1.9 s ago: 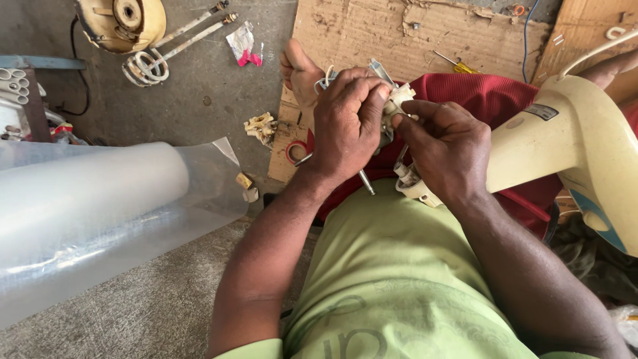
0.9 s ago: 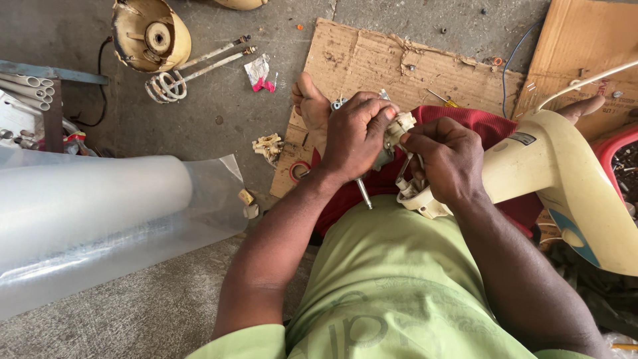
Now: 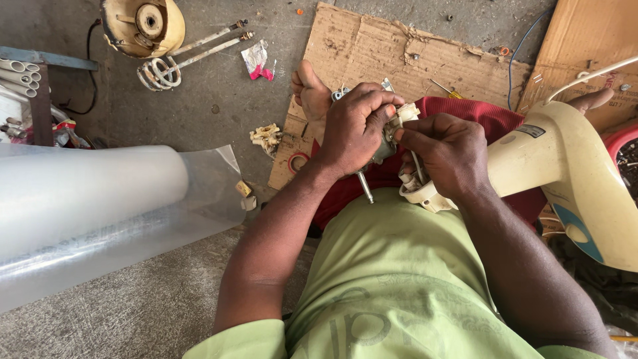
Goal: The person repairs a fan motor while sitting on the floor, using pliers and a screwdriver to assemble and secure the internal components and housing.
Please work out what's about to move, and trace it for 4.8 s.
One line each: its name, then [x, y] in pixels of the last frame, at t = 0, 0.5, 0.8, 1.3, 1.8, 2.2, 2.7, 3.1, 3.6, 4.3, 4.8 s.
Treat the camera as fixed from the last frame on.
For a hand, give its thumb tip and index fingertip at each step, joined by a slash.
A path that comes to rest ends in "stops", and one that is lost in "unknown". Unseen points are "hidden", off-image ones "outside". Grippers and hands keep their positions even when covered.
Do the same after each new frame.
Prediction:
metal fan motor with plastic gearbox: [384, 140] [380, 142] [378, 141] [376, 146] [375, 147] [376, 149] [376, 149] [375, 143] [369, 135] [352, 141] [345, 138]
small metal screw: hidden hidden hidden hidden hidden hidden hidden hidden [426, 116] [399, 121] [399, 121]
left hand: [393, 108]/[399, 101] [391, 106]/[395, 103] [385, 105]/[390, 104] [390, 105]/[390, 106] [383, 110]/[380, 110] [385, 106]/[383, 106] [385, 113]/[390, 112] [390, 119]/[385, 112] [391, 124]/[387, 114] [390, 141]/[383, 122] [385, 141]/[375, 121]
right hand: [401, 133]/[403, 132] [400, 133]/[403, 122] [404, 133]/[401, 121] [401, 134]/[397, 120] [395, 138]/[388, 121] [398, 132]/[391, 122] [398, 141]/[393, 126] [404, 140]/[413, 135] [435, 119]/[432, 109] [411, 116]/[402, 111] [410, 114]/[411, 109]

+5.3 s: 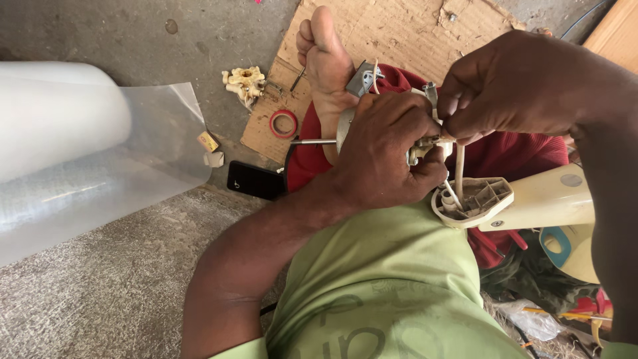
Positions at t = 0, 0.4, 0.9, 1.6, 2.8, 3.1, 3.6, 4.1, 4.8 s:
metal fan motor with plastic gearbox: [384, 138] [384, 135] [383, 134] [384, 131] [394, 131] [390, 127] [393, 125] [422, 131] [434, 132]
small metal screw: [442, 135] [441, 135] [442, 136] [444, 137] [455, 141] [454, 134] [447, 125] hidden hidden
left hand: [434, 155]/[432, 134] [434, 154]/[428, 134] [433, 152]/[428, 132] [437, 152]/[430, 133] [437, 146]/[443, 138] [432, 140]/[440, 136] [432, 132]/[444, 116] [443, 113]/[451, 96] [457, 104]/[455, 96]
right hand: [455, 138]/[454, 118] [450, 131]/[457, 131] [445, 143]/[457, 130] [462, 147]/[459, 125] [463, 150]/[463, 125] [458, 142]/[462, 122] [456, 133]/[457, 111] [454, 147]/[462, 97] [434, 146]/[468, 112]

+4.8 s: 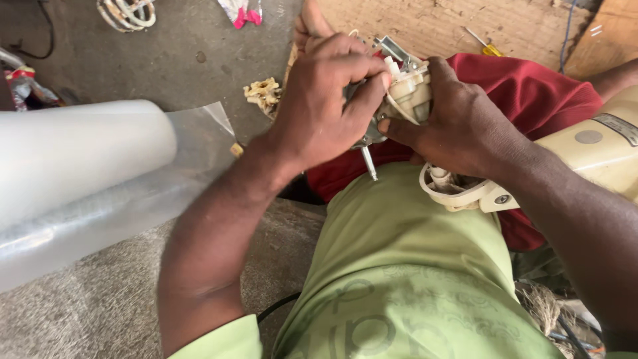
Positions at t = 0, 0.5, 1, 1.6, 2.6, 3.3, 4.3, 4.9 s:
metal fan motor with plastic gearbox: [377, 112] [367, 114] [368, 113] [367, 118] [365, 114] [366, 120] [346, 132] [341, 134]
left hand: [385, 81]/[384, 74] [372, 54]/[353, 73] [372, 86]/[374, 78] [373, 87]/[367, 92] [359, 111]/[367, 99] [352, 146]/[362, 136] [331, 163]/[336, 163] [330, 165]/[335, 169]
right hand: [381, 126]/[420, 90] [372, 121]/[426, 82] [372, 121]/[418, 91] [371, 129]/[413, 92] [367, 145]/[417, 57] [374, 170]/[390, 93] [369, 180]/[351, 108] [366, 186]/[374, 118]

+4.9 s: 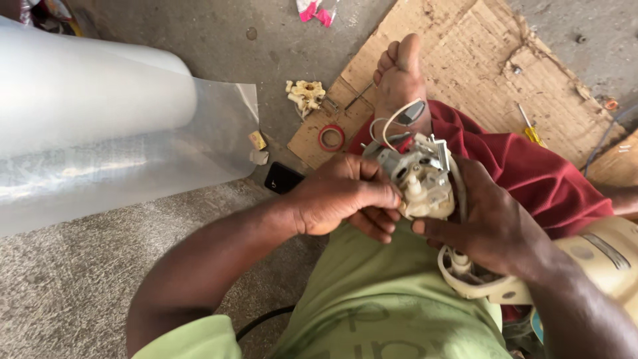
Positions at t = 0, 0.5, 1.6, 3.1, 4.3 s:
metal fan motor with plastic gearbox: [411, 170] [401, 184] [396, 195] [439, 136] [394, 145]
cream plastic fan stand: [598, 264] [598, 264] [598, 264] [598, 264] [581, 50]
left hand: [397, 197]/[397, 202] [388, 227]/[394, 235] [386, 236]/[386, 240] [430, 183]/[444, 121] [398, 177]/[369, 114]
right hand: [417, 226]/[438, 163] [430, 246]/[450, 169] [433, 264]/[452, 186] [479, 154]/[484, 113] [598, 48]/outside

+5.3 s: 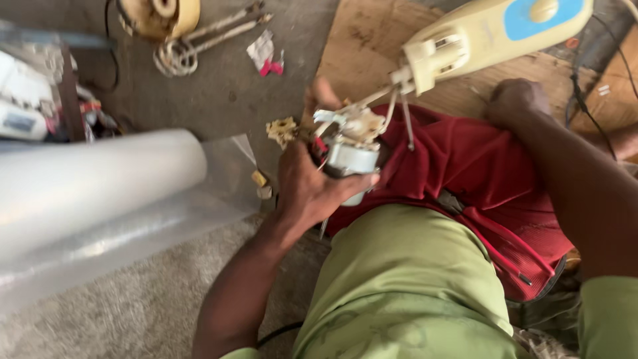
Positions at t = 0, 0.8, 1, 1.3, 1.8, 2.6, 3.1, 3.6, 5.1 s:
metal fan motor with plastic gearbox: [352, 155] [349, 166] [352, 165] [355, 165] [354, 170] [342, 169] [340, 168] [343, 170] [339, 161]
yellow-handled screwdriver: hidden [456, 157] [455, 154] [458, 159] [503, 121] [501, 116] hidden hidden [453, 91]
left hand: [370, 179]/[325, 134] [385, 198]/[312, 137] [380, 205]/[322, 144] [380, 206]/[322, 143] [374, 206]/[323, 140] [360, 191]/[320, 156] [358, 194]/[319, 153] [353, 192]/[325, 154] [359, 189]/[320, 137]
right hand: [486, 111]/[493, 105] [422, 167]/[425, 149] [418, 167]/[422, 147] [417, 171]/[424, 153] [453, 134]/[458, 120] [457, 138]/[465, 134] [428, 147]/[443, 138] [404, 135]/[422, 126] [412, 127]/[425, 123]

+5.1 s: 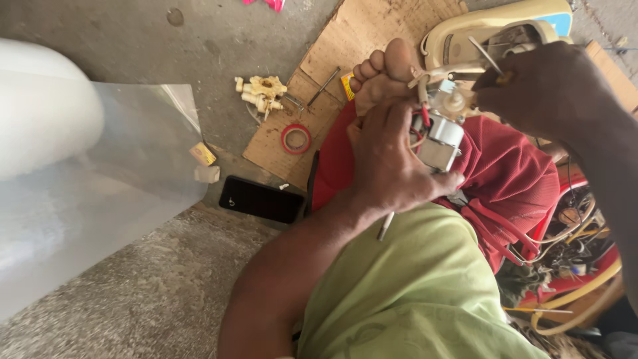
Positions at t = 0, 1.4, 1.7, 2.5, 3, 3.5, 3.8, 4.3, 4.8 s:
metal fan motor with plastic gearbox: [440, 135] [414, 145] [410, 144] [422, 146] [420, 135] [410, 133] [402, 129] [411, 135] [402, 135]
yellow-handled screwdriver: [498, 71] [491, 120] [481, 116] [510, 143] [473, 141] [462, 136] [448, 131] [472, 141] [467, 142]
left hand: [456, 169]/[424, 103] [421, 179]/[430, 110] [419, 179]/[430, 112] [447, 127]/[418, 104] [469, 94]/[433, 86] [453, 92]/[421, 84] [446, 81]/[412, 77] [449, 88]/[422, 78] [446, 91]/[410, 83]
right hand: [485, 104]/[492, 101] [450, 127]/[457, 119] [443, 126]/[452, 118] [508, 155]/[500, 139] [477, 151]/[469, 129] [468, 146]/[456, 123] [450, 139]/[443, 108] [480, 145]/[461, 127] [478, 149]/[456, 129]

